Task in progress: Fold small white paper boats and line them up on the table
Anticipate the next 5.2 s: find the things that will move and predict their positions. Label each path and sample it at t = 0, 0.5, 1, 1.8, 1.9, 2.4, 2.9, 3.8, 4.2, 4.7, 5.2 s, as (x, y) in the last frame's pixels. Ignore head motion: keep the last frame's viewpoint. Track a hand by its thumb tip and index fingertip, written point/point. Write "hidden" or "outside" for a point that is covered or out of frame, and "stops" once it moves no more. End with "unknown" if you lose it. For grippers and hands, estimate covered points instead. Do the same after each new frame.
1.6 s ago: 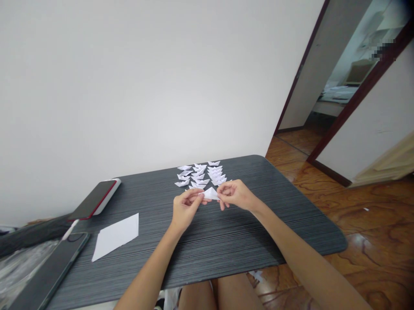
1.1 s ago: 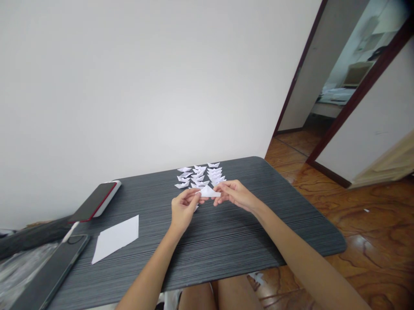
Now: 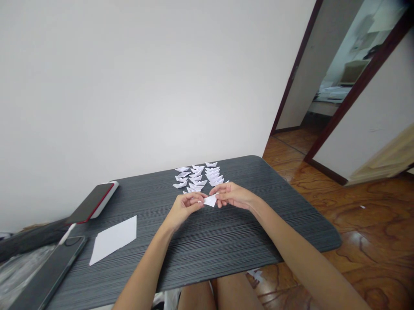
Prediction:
small folded white paper: (210, 201) (210, 209) (211, 207) (211, 205) (211, 204) (211, 204) (210, 206) (208, 205) (205, 204) (207, 203) (206, 200)
left hand: (205, 204)/(205, 203) (206, 208)/(208, 207) (203, 201)/(209, 203) (204, 202)/(204, 203) (205, 202)/(204, 203) (206, 201)/(208, 201) (206, 201)/(210, 198) (205, 201)/(208, 194) (206, 201)/(209, 199) stops
right hand: (216, 198)/(210, 195) (216, 206)/(217, 209) (217, 203)/(220, 207) (216, 201)/(220, 206) (216, 201)/(219, 205) (213, 201)/(219, 204) (211, 201)/(218, 204) (210, 200)/(216, 203) (209, 199)/(207, 200) (206, 202)/(201, 196) (208, 196)/(203, 197)

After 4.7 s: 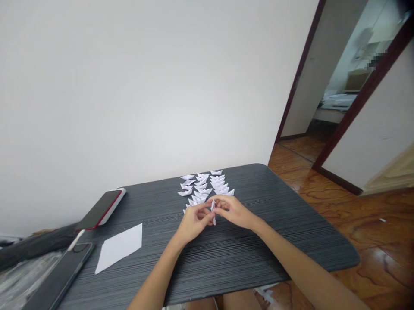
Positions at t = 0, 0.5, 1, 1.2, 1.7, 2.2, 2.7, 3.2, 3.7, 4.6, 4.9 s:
small folded white paper: (213, 212) (213, 209) (216, 210) (213, 208) (209, 204) (211, 207) (210, 206) (211, 206) (212, 206) (211, 209) (210, 210)
left hand: (216, 214)/(215, 207) (211, 207)/(216, 206) (214, 218)/(220, 205) (213, 213)/(215, 203) (211, 208)/(210, 199) (210, 209)/(212, 201) (212, 208)/(209, 196) (213, 209)/(211, 206) (214, 208)/(212, 206) (211, 205)/(209, 214) (213, 207)/(209, 216)
right hand: (213, 210)/(207, 204) (214, 204)/(209, 206) (216, 205)/(213, 207) (215, 206)/(213, 210) (213, 204)/(209, 204) (213, 202)/(209, 201) (213, 203)/(208, 202) (212, 206)/(210, 207) (213, 206)/(213, 207) (213, 211)/(217, 218) (212, 212)/(214, 220)

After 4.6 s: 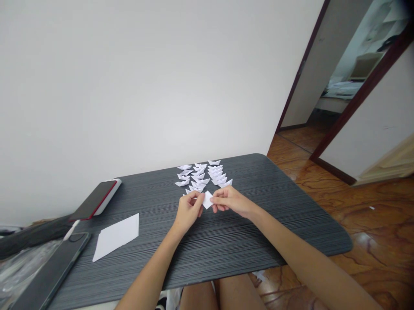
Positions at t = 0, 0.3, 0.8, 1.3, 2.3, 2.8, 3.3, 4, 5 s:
left hand: (207, 195)/(205, 205) (209, 197)/(205, 206) (206, 194)/(203, 202) (203, 195)/(201, 188) (204, 200)/(209, 192) (203, 199)/(207, 198) (206, 197)/(205, 196) (208, 199)/(209, 199) (203, 197)/(208, 194)
right hand: (209, 202)/(213, 209) (208, 202)/(210, 210) (206, 196)/(207, 208) (211, 201)/(208, 200) (212, 200)/(211, 195) (211, 203)/(208, 198) (211, 195)/(216, 196) (210, 199)/(211, 195) (211, 198)/(207, 194)

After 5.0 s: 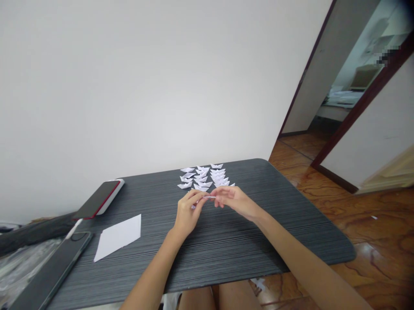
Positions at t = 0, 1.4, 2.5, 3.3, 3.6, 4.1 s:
small folded white paper: (209, 197) (212, 202) (214, 197) (216, 200) stops
left hand: (207, 200)/(212, 196) (210, 202)/(211, 194) (210, 203)/(213, 197) (211, 199)/(216, 207) (216, 203)/(216, 211) (215, 203)/(216, 212)
right hand: (215, 201)/(211, 197) (216, 201)/(212, 196) (217, 192)/(214, 191) (217, 193)/(218, 197) (214, 197)/(217, 201) (212, 205)/(218, 203)

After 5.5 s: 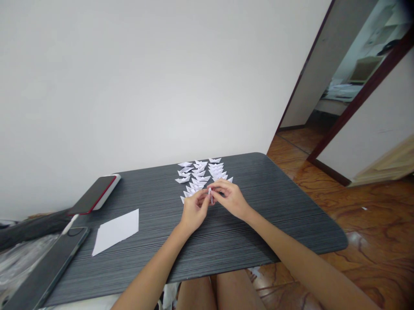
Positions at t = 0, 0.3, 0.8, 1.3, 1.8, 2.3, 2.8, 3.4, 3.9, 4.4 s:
left hand: (212, 197)/(213, 190) (212, 198)/(212, 190) (208, 193)/(208, 185) (211, 196)/(207, 184) (211, 196)/(211, 199) (206, 194)/(208, 189) (206, 199)/(210, 194) (205, 196)/(207, 201) (208, 198)/(209, 198) (207, 196)/(210, 195)

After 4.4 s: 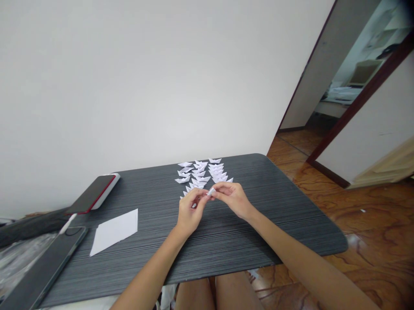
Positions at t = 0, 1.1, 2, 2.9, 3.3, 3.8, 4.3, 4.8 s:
left hand: (207, 196)/(210, 195) (206, 196)/(207, 200) (208, 199)/(204, 205) (207, 196)/(209, 197) (206, 195)/(205, 199) (207, 197)/(211, 194) (208, 195)/(209, 192) (206, 194)/(207, 193)

